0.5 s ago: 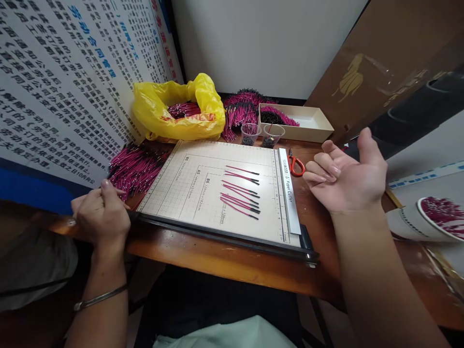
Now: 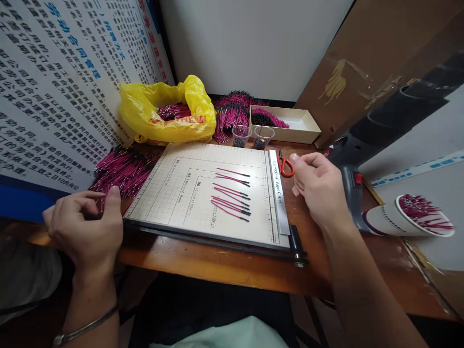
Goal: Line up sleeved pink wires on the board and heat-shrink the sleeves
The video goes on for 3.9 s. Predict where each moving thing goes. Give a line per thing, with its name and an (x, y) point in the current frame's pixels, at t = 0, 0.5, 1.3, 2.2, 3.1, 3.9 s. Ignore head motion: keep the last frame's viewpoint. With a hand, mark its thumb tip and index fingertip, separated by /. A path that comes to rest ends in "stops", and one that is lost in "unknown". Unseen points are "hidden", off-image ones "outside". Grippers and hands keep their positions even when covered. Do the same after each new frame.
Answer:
bunch of pink wires with black sleeves: (232, 193) (232, 193) (230, 203) (227, 210) stops
left hand: (115, 188)/(99, 218) (218, 177)/(203, 205) (226, 210)/(232, 184) (223, 209)/(231, 211) (224, 201)/(229, 202) (226, 201)/(230, 198)
right hand: (285, 150)/(296, 169) (251, 180)/(249, 182) (242, 189)/(235, 192) (254, 216)/(258, 203) (251, 213)/(255, 201) (251, 212)/(256, 201)

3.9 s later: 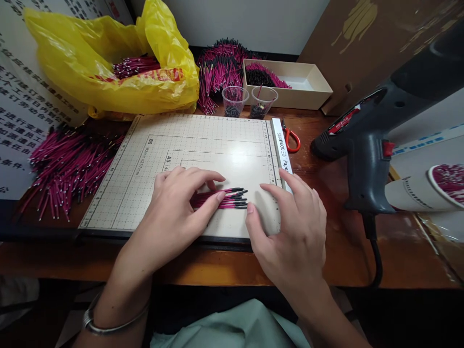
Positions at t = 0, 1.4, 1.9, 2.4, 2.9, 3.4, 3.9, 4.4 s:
right hand: (255, 202)/(260, 188) (253, 208)/(249, 197) (251, 209)/(245, 200) (251, 210)/(245, 205) (253, 211)/(246, 209) (255, 207)/(266, 220) (258, 209)/(263, 212) (251, 213)/(249, 204)

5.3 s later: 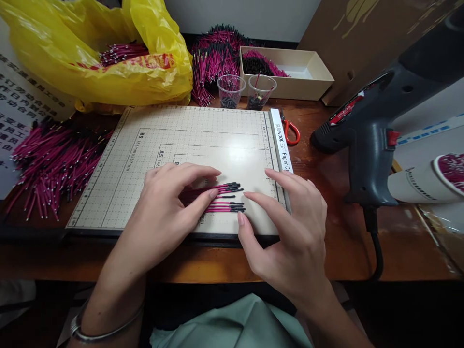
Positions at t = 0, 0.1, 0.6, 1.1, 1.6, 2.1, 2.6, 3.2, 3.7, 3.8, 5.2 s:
left hand: (215, 188)/(220, 180) (216, 188)/(221, 180) (210, 184)/(222, 180) (212, 183)/(223, 177) (213, 182)/(223, 176) (213, 182)/(223, 177) (212, 186)/(222, 176) (210, 183)/(222, 178) (208, 184)/(222, 178) (207, 185)/(222, 177) (211, 197)/(216, 182)
right hand: (245, 209)/(246, 197) (245, 208)/(247, 194) (243, 210)/(242, 198) (241, 209)/(244, 193) (241, 209)/(244, 194) (256, 207)/(247, 188) (268, 205)/(253, 184) (252, 205)/(250, 192) (251, 206)/(251, 193) (252, 206)/(251, 193) (253, 213)/(251, 200)

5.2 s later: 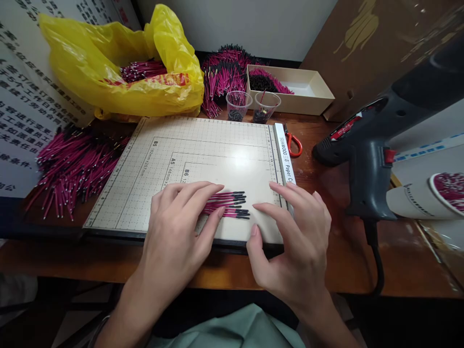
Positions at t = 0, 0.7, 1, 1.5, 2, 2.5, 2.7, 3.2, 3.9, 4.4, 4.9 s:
bunch of pink wires with black sleeves: (223, 204) (226, 206) (237, 205) (207, 158) hidden hidden hidden hidden hidden hidden hidden
bunch of pink wires with black sleeves: hidden hidden hidden hidden hidden hidden hidden hidden (76, 143) (122, 110) (224, 38)
left hand: (218, 205)/(223, 191) (207, 213)/(215, 210) (208, 210)/(219, 217) (201, 166)/(194, 178) unknown
right hand: (257, 222)/(255, 209) (262, 222)/(263, 207) (263, 223)/(270, 198) (266, 223)/(274, 198) (256, 222)/(270, 196) (253, 218)/(269, 192) (253, 217)/(267, 193) (254, 213)/(266, 194) (255, 214)/(266, 193) (254, 213)/(266, 194) (315, 148)/(314, 122)

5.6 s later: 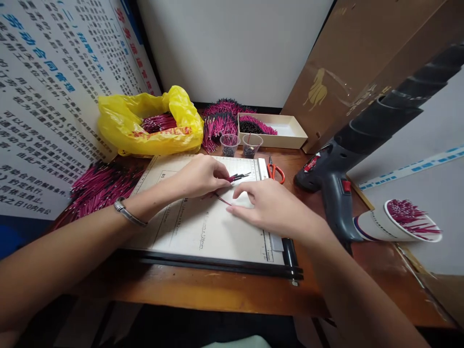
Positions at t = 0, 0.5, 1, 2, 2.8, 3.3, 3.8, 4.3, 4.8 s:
bunch of pink wires with black sleeves: (231, 179) (224, 188) (225, 182) (231, 207) (234, 207) stops
single pink wire with black sleeve: (225, 201) (237, 217) (233, 210) hidden hidden hidden hidden hidden hidden
left hand: (226, 183)/(228, 187) (219, 193)/(226, 190) (219, 184)/(222, 185) (226, 209)/(229, 205) (230, 198)/(231, 202) stops
right hand: (233, 205)/(234, 200) (241, 202)/(234, 210) (237, 210)/(230, 213) (257, 199)/(254, 200) (253, 202)/(249, 207) (251, 202)/(247, 206) (251, 202)/(246, 206) (253, 203)/(248, 206) (249, 207)/(245, 212)

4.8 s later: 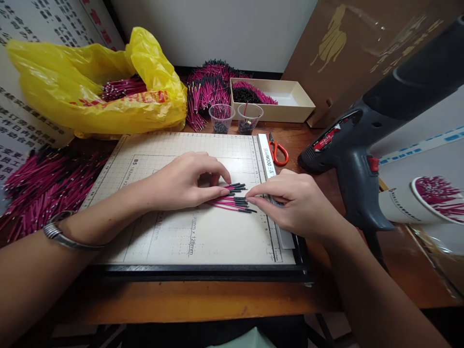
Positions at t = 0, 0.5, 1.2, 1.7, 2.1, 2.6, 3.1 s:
left hand: (227, 188)/(228, 189) (228, 191)/(231, 188) (234, 194)/(232, 185) (237, 196)/(232, 185) (230, 184)/(230, 183) (234, 182)/(229, 184) (234, 183)/(229, 184)
right hand: (249, 195)/(244, 202) (251, 196)/(246, 202) (254, 195)/(251, 200) (255, 196)/(251, 202) (257, 185)/(252, 191) (257, 186)/(248, 192) (252, 187)/(244, 193)

